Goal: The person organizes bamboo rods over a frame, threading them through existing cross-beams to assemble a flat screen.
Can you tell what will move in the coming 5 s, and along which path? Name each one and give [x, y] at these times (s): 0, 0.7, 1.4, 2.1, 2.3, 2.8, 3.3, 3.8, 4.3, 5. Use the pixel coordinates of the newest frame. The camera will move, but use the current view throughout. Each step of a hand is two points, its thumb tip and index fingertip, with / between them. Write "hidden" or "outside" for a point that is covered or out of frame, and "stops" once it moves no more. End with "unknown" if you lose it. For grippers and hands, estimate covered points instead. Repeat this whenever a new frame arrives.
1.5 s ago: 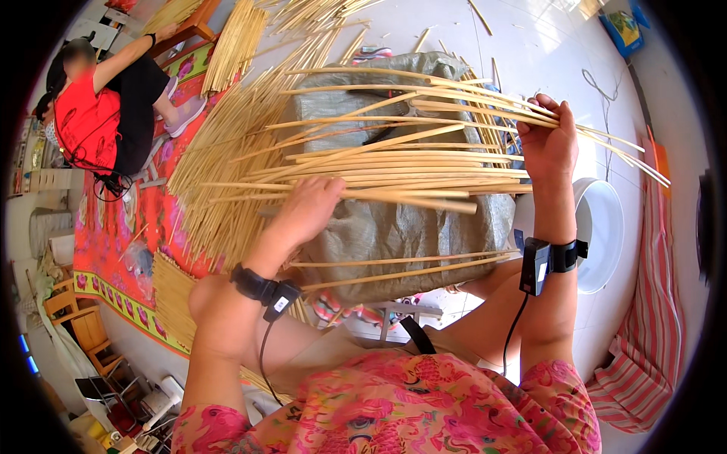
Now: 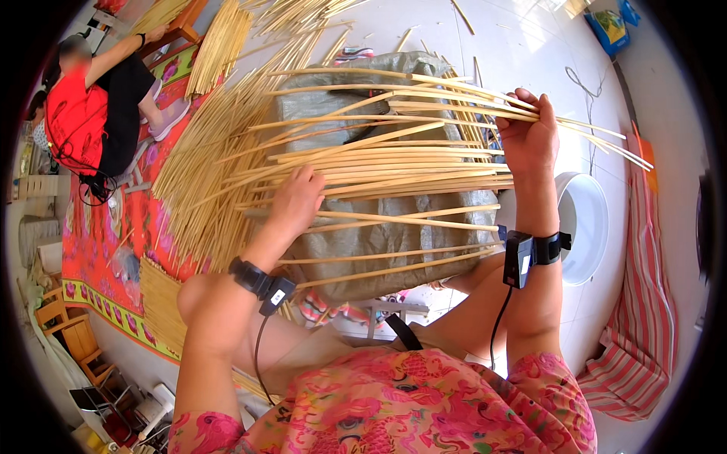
bunch of bamboo rods: [525, 112] [522, 111] [518, 108] [533, 111] [535, 111] [552, 116] [581, 128] [576, 125] [570, 122] [550, 114]
bamboo rod: hidden hidden hidden [397, 176] [397, 176] [397, 176] [399, 178] [397, 178] [388, 159] [189, 145]
bamboo rod: [381, 219] [379, 221] [380, 244] stops
bamboo rod: [381, 221] [379, 221] [376, 239] stops
left hand: [321, 197]/[321, 186] [340, 226]/[342, 218] [340, 194]/[340, 169] [360, 237]/[370, 200] [361, 244]/[370, 203] [334, 198]/[334, 188] [303, 184]/[310, 178] [323, 197]/[320, 198] [320, 198]/[320, 207] [208, 162]/[208, 152]
right hand: [544, 99]/[519, 92] [541, 98]/[517, 91] [538, 95]/[514, 89] [554, 101]/[531, 91] [554, 101]/[531, 93] [571, 106]/[549, 93] [600, 126]/[584, 111] unknown

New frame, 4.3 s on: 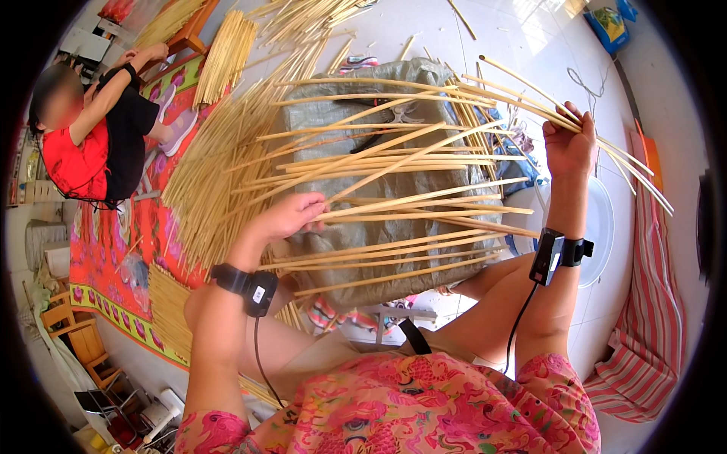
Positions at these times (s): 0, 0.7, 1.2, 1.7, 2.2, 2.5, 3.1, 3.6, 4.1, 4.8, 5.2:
bunch of bamboo rods: [570, 124] [550, 116] [548, 113] [546, 110] [549, 114] [552, 116] [549, 116] [548, 114] [544, 113] [547, 116] [547, 117]
bamboo rod: [392, 167] [197, 155] [191, 177] [187, 157] hidden hidden hidden hidden hidden hidden hidden
bamboo rod: [415, 197] [415, 197] [415, 197] [415, 197] [427, 199] [428, 190] [204, 147] [214, 149] [205, 141] hidden hidden
left hand: [326, 206]/[326, 215] [216, 171]/[215, 162] [208, 187]/[206, 180] [199, 170]/[207, 164] [334, 220]/[336, 211] [327, 210]/[333, 204] [229, 174]/[229, 165] [235, 172]/[238, 172] [227, 164]/[234, 165] [324, 201]/[333, 179] [320, 193]/[320, 185]
right hand: [587, 115]/[566, 103] [566, 104]/[547, 97] [561, 99]/[541, 92] [559, 98]/[537, 92] [564, 102]/[541, 95] [569, 106]/[547, 97] [565, 105]/[545, 95] [563, 101]/[541, 93] [560, 100]/[536, 93] [563, 105]/[540, 96] [562, 105]/[541, 97]

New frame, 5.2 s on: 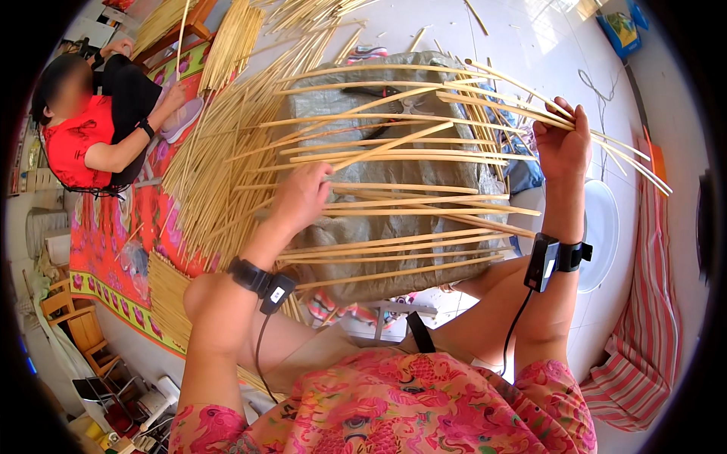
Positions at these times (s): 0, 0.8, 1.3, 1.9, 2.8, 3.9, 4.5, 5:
bunch of bamboo rods: [561, 120] [559, 118] [560, 120] [559, 121] [564, 125] [552, 116] [539, 111] [537, 109]
bamboo rod: hidden hidden hidden hidden [417, 213] [213, 110] [181, 154] [191, 164]
long bamboo rod: [341, 165] [354, 166] [367, 169] hidden hidden hidden hidden hidden
left hand: [324, 186]/[325, 178] [348, 178]/[361, 163] [348, 212]/[355, 198] [348, 187]/[353, 173] [357, 207]/[361, 197] [218, 157]/[222, 143] [207, 177]/[210, 170] [200, 171]/[205, 166]
right hand: [577, 109]/[555, 99] [574, 107]/[552, 97] [574, 108]/[553, 98] [574, 108]/[555, 100] [577, 112]/[557, 103] [569, 104]/[549, 97] [555, 95]/[535, 92] [552, 95]/[532, 92]

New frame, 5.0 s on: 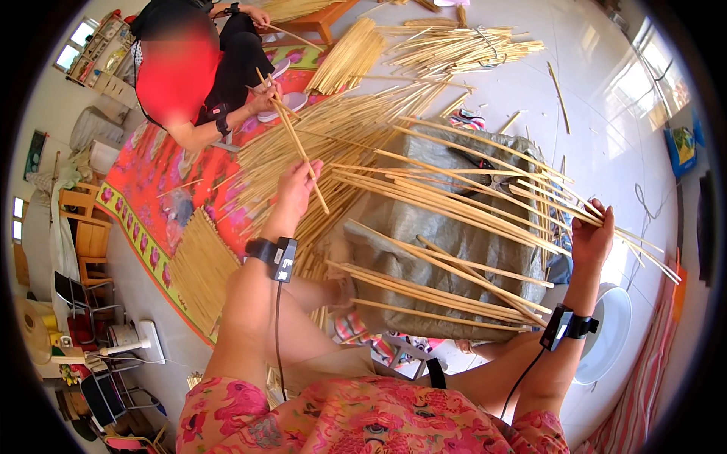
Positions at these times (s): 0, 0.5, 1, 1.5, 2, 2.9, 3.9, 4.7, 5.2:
bunch of bamboo rods: [594, 217] [596, 218] [596, 221] [597, 223] [602, 225] [602, 224] [596, 221] [599, 222] [614, 231]
bamboo rod: hidden hidden hidden hidden [469, 226] [468, 234] [459, 234] [464, 222] [461, 151]
left hand: [306, 160]/[311, 158] [361, 175]/[365, 172] [395, 216]/[404, 203] [398, 217]/[408, 194] [399, 216]/[405, 202] [419, 226]/[420, 219] [384, 219]/[384, 211] [407, 223]/[405, 235] [407, 200]/[413, 209]
right hand: [609, 208]/[595, 202] [611, 209]/[596, 203] [612, 212]/[597, 205] [614, 213]/[598, 205] [616, 216]/[603, 208] [616, 215]/[601, 207] [611, 210]/[596, 202] [614, 213]/[599, 203] [629, 236]/[617, 215]

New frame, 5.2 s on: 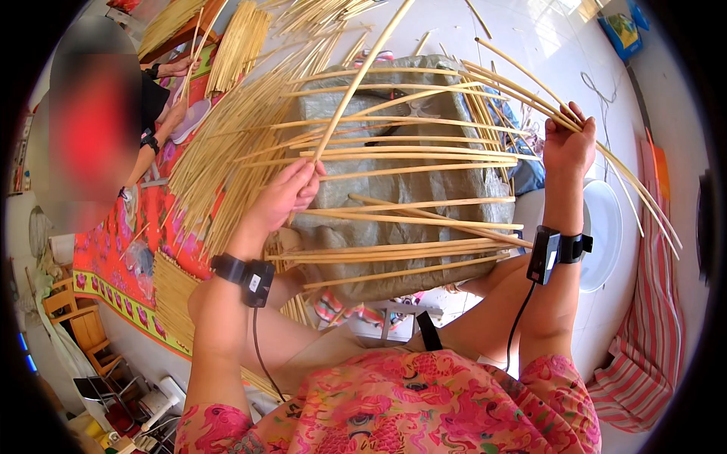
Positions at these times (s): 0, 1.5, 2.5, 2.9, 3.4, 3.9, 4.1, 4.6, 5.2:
bunch of bamboo rods: [570, 121] [566, 122] [563, 123] [558, 120] [557, 119] [562, 119] [559, 119] [545, 114] [548, 116]
bamboo rod: [402, 271] [402, 271] [402, 271] [402, 271] [409, 271] [377, 192] [305, 111] [209, 162] [211, 157]
bamboo rod: hidden hidden [409, 265] [407, 260] [407, 244] hidden hidden hidden hidden
left hand: [311, 167]/[322, 173] [366, 237]/[362, 228] [347, 270]/[343, 259] [343, 267]/[340, 262] [353, 284]/[347, 274] [335, 236]/[341, 245] [293, 177]/[311, 174] [224, 184]/[225, 174] [220, 181]/[223, 177]
right hand: [591, 122]/[569, 102] [580, 114]/[559, 100] [577, 113]/[556, 101] [573, 110]/[549, 98] [572, 109]/[550, 98] [579, 111]/[557, 101] [577, 110]/[556, 101] [563, 101]/[543, 94] [564, 103]/[544, 96]

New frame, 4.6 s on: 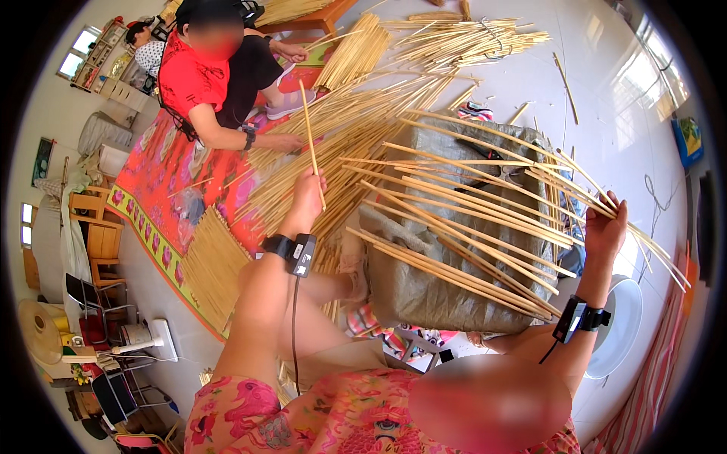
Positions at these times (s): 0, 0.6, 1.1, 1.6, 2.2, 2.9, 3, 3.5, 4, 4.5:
bamboo rod: [449, 278] [449, 278] [449, 278] [449, 278] [450, 277] [472, 280] stops
left hand: [320, 173]/[324, 164] [317, 169]/[321, 167] [317, 163]/[320, 159] [384, 186]/[386, 177] [421, 260]/[426, 254] [423, 264]/[423, 257] [424, 261]/[425, 254] [424, 255]/[425, 251] [417, 222]/[421, 212] [419, 227]/[421, 217]

